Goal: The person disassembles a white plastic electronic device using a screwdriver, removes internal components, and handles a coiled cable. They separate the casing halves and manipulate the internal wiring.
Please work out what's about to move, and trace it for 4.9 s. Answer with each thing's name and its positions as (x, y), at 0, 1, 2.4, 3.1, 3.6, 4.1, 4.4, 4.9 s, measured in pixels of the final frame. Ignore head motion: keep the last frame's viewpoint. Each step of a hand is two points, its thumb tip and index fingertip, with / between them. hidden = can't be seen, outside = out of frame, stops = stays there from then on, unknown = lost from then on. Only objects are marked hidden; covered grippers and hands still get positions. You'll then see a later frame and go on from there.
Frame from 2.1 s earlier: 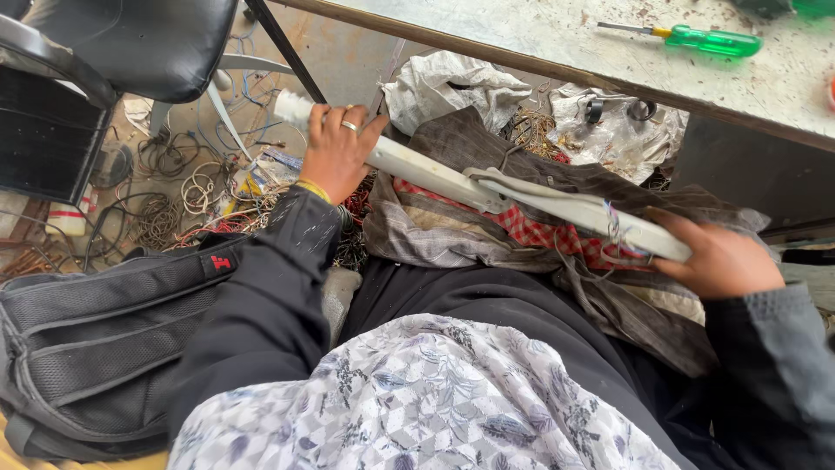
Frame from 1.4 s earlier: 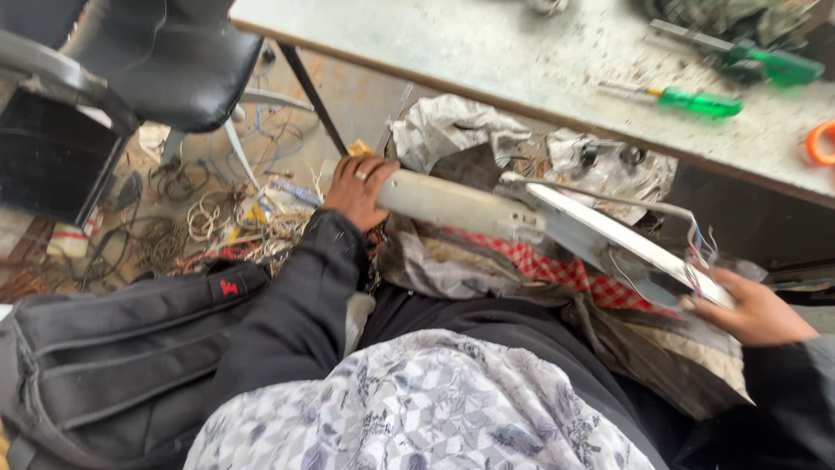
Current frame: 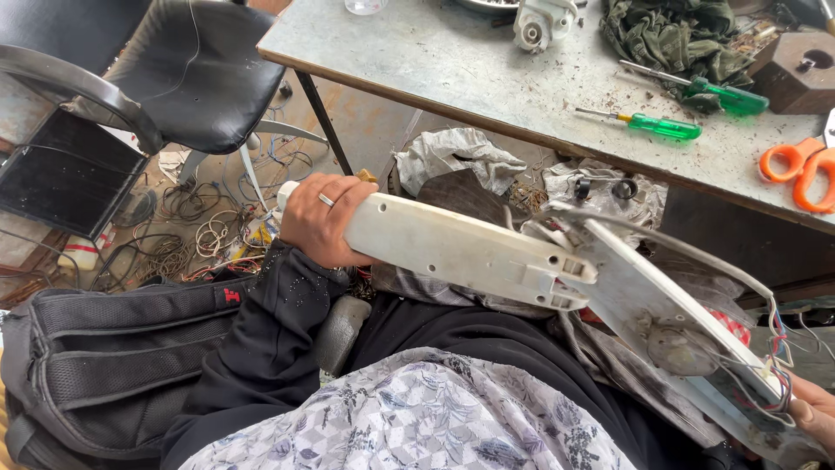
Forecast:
white ribbed plastic arm casing: (444, 245) (524, 171) (583, 104) (535, 166) (538, 169) (500, 172) (482, 159) (450, 174)
white plastic housing with wired switches: (678, 333) (646, 233) (677, 227) (646, 241) (622, 231) (570, 198) (520, 169) (528, 177)
grey electrical cable: (678, 245) (713, 138) (804, 116) (715, 152) (691, 145) (616, 117) (573, 114) (525, 132)
left hand: (395, 252)/(367, 187) (471, 260)/(464, 237) (497, 221)/(475, 143) (468, 265)/(480, 188) (482, 277)/(486, 200) (490, 255)/(486, 196) (489, 241)/(496, 219) (436, 246)/(459, 234)
right hand: (769, 383)/(734, 361) (682, 339)/(673, 301) (676, 339)/(642, 306) (657, 328)/(647, 291) (619, 319)/(644, 273) (568, 270)/(604, 230) (509, 255)/(550, 205) (537, 278)/(558, 210)

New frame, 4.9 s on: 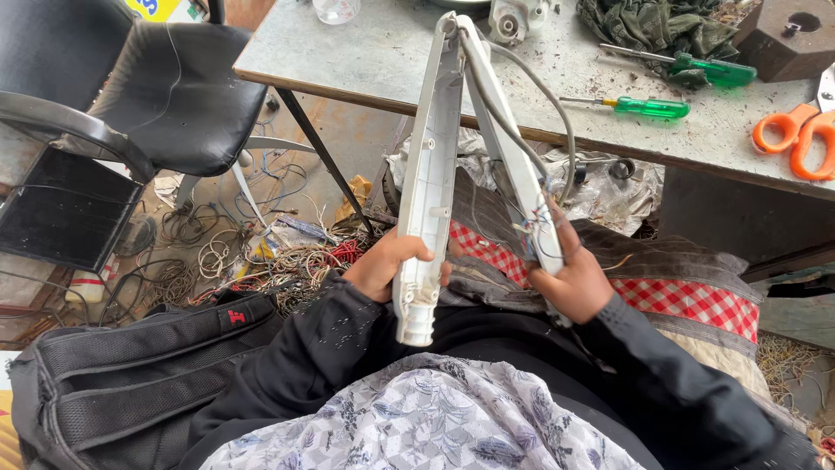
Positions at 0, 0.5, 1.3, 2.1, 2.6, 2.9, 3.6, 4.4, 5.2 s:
white ribbed plastic arm casing: (431, 176) (412, 223) (362, 252) (408, 217) (640, 231) outside hidden hidden hidden
white plastic housing with wired switches: (511, 170) (541, 239) (600, 294) (589, 297) (554, 302) (601, 342) (596, 271) (631, 268) (624, 281)
grey electrical cable: (502, 124) (534, 161) (602, 193) (596, 231) (578, 277) (595, 270) (634, 255) (461, 184) (450, 210)
left hand: (424, 250)/(448, 235) (387, 297)/(418, 282) (305, 320)/(352, 316) (362, 312)/(385, 281) (553, 314)/(556, 297) (830, 364)/(815, 345) (596, 219)/(609, 214) (386, 166)/(399, 167) (402, 200)/(403, 189)
right hand: (531, 270)/(546, 199) (575, 332)/(569, 282) (663, 374)/(649, 330) (634, 358)/(626, 316) (592, 362)/(581, 312) (596, 362)/(595, 313) (636, 375)/(632, 338) (650, 341)/(668, 277) (672, 369)/(687, 293)

